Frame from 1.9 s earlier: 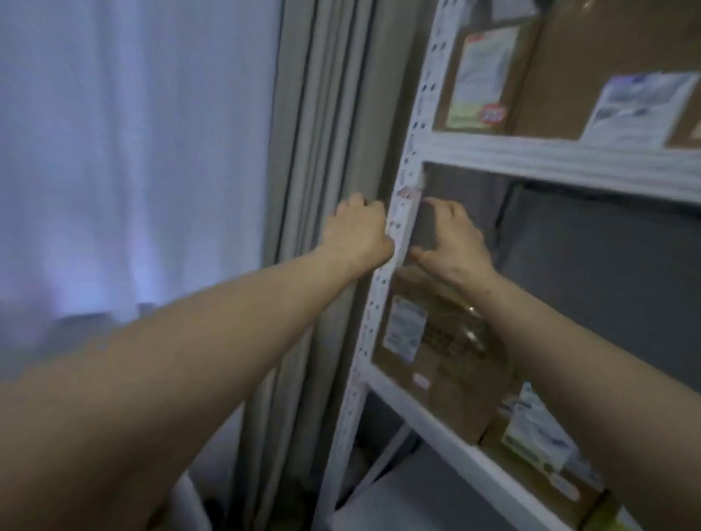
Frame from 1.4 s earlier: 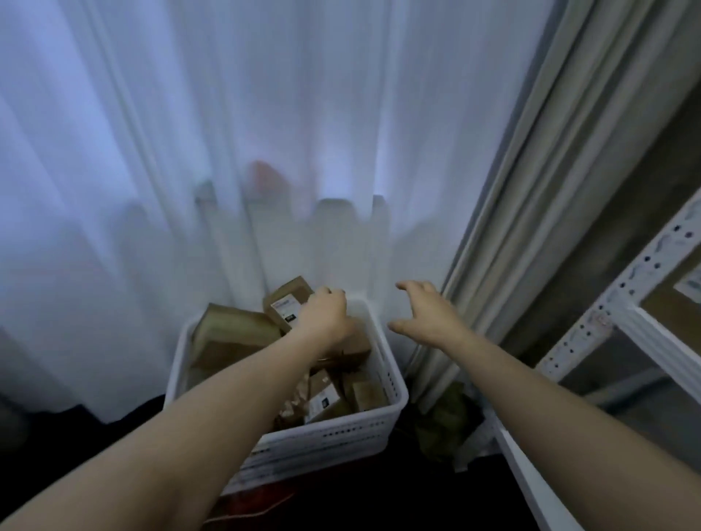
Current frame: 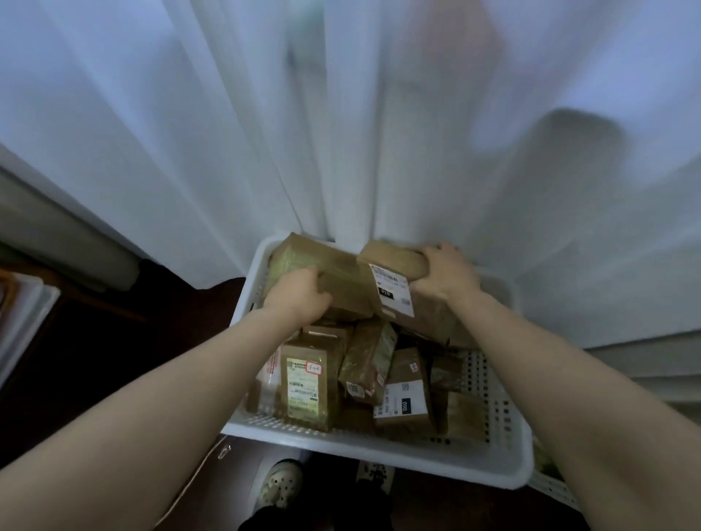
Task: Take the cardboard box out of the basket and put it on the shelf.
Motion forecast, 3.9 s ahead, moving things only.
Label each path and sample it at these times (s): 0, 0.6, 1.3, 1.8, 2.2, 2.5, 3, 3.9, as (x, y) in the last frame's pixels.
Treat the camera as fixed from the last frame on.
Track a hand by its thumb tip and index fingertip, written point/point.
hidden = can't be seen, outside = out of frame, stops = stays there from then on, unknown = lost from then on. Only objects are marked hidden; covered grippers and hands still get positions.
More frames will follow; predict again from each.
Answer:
brown cardboard box labeled 3-1-9: (403, 289) (421, 485) hidden hidden hidden hidden hidden hidden
left hand: (325, 291)/(320, 266) (352, 364)/(390, 346) unknown
right hand: (410, 286)/(418, 257) (639, 414)/(679, 355) unknown

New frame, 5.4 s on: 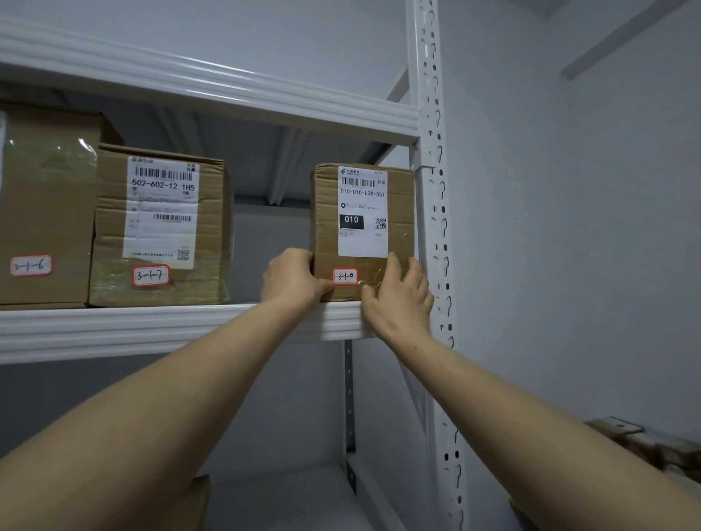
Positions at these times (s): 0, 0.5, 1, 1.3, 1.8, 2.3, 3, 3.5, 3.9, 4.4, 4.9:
brown cardboard box labeled 3-1-9: (364, 230) (372, 231) (380, 236) hidden hidden hidden hidden hidden hidden hidden hidden
left hand: (333, 279)/(325, 269) (344, 284)/(326, 287) (185, 288)/(199, 245) outside unknown
right hand: (370, 282)/(395, 250) (368, 279)/(393, 248) (240, 282)/(262, 235) outside unknown

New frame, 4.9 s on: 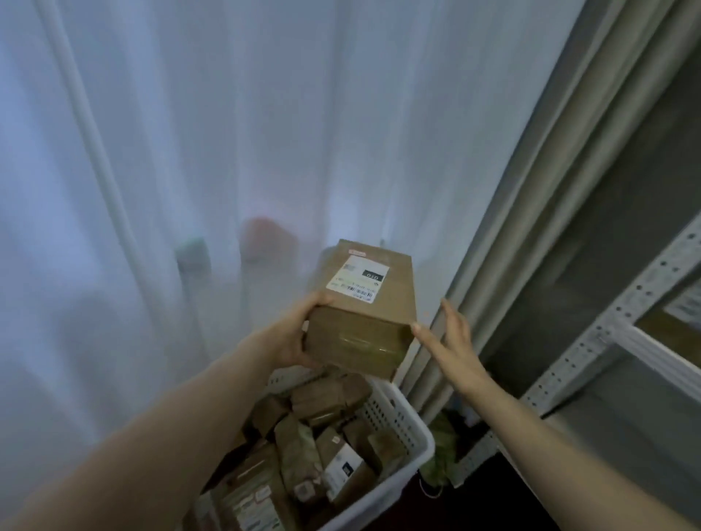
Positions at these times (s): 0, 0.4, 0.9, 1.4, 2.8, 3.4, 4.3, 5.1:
brown cardboard box labeled 3-2-4: (364, 307) (474, 297) (547, 297) (550, 359) (671, 253) outside hidden outside
left hand: (335, 302)/(335, 320) (446, 369)/(457, 319) (529, 357)/(514, 293) (600, 368)/(634, 271) (682, 322)/(643, 283) outside/(674, 275) unknown
right hand: (409, 322)/(444, 293) (525, 353)/(541, 314) (601, 388)/(632, 335) (662, 413)/(693, 254) outside outside unknown

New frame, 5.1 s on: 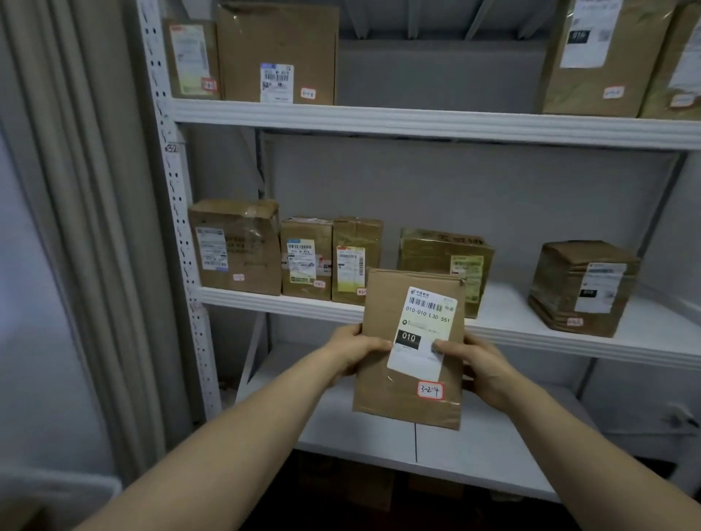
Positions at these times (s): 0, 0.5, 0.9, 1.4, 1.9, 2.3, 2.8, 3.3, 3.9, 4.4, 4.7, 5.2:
brown cardboard box labeled 3-2-4: (411, 347) (405, 396) (417, 392) (445, 328) (417, 287) (416, 282) (436, 284) (447, 277) (432, 265) (430, 260) (427, 260) (422, 259)
wide yellow-taped box with black characters: (447, 261) (447, 261) (447, 261) (447, 261) (447, 261) (458, 240) (480, 256) (508, 267) stops
left hand: (395, 347)/(384, 336) (386, 345)/(380, 365) (361, 319)/(369, 326) (433, 291)/(404, 287) (409, 261)/(403, 236) (410, 264)/(403, 239) (425, 269)/(411, 240) (436, 262)/(425, 232) (430, 256)/(422, 227) (378, 228)/(379, 204) (364, 238)/(375, 209) (360, 242)/(373, 216)
right hand: (431, 349)/(435, 334) (422, 395)/(432, 372) (432, 392)/(435, 363) (461, 324)/(459, 299) (459, 264)/(454, 260) (468, 255)/(459, 226) (476, 253)/(464, 239) (531, 263)/(514, 245) (435, 268)/(428, 229) (431, 263)/(430, 229) (431, 266)/(426, 228) (420, 268)/(420, 231)

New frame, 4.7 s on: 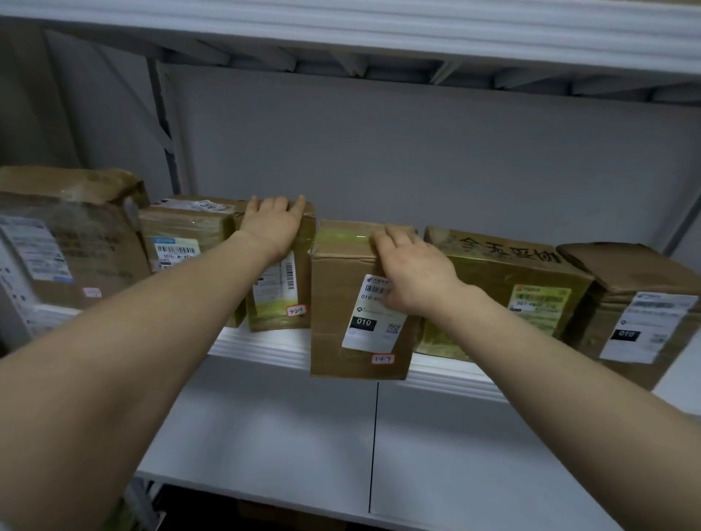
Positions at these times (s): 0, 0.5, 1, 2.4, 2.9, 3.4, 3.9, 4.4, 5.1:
brown cardboard box labeled 3-2-4: (361, 301) (363, 293) (356, 281) stops
wide yellow-taped box with black characters: (506, 293) (506, 293) (506, 293) (506, 293) (489, 300) (493, 303) (481, 302) (491, 306) hidden
narrow cardboard box labeled 3-2-3: (280, 272) (265, 272) (266, 272) (266, 252) stops
left hand: (278, 238)/(299, 190) (270, 245)/(294, 202) (275, 246)/(293, 202) (346, 233)/(359, 186) (390, 255)/(399, 221) (389, 255)/(398, 223) (387, 258)/(395, 224) (292, 311)/(294, 250) outside
right hand: (378, 297)/(374, 229) (362, 297)/(366, 232) (354, 284)/(361, 228) (411, 253)/(428, 201) (446, 277)/(452, 245) (454, 276)/(455, 242) (439, 275)/(441, 242) (314, 318)/(313, 262) outside

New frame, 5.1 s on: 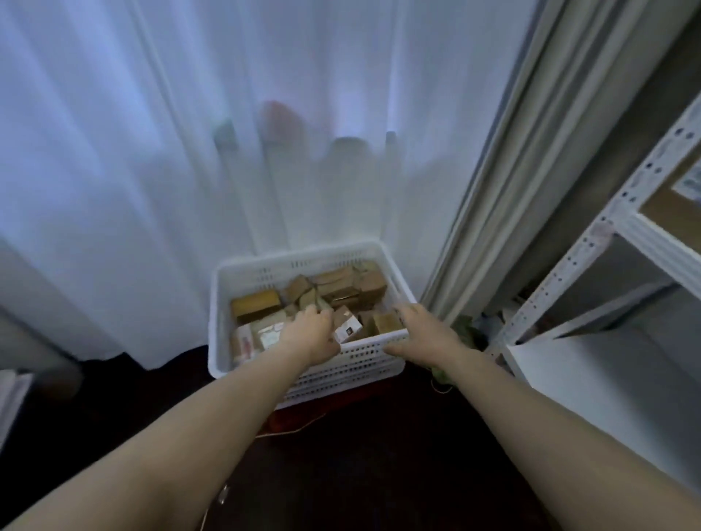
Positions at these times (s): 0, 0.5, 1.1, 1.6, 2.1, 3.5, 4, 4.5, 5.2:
small taped cardboard box labeled 3-1-3: (271, 332) (271, 332) (275, 338) (273, 335) (261, 298) (589, 229) outside outside hidden
left hand: (338, 343)/(329, 315) (265, 323)/(254, 311) (251, 337)/(244, 329) (241, 329)/(233, 321) (238, 312)/(232, 309) (542, 231)/(547, 204) outside outside unknown
right hand: (381, 345)/(391, 304) (310, 310)/(309, 306) (273, 330)/(275, 315) (263, 332)/(270, 314) (265, 290)/(275, 273) (618, 247)/(637, 225) outside unknown

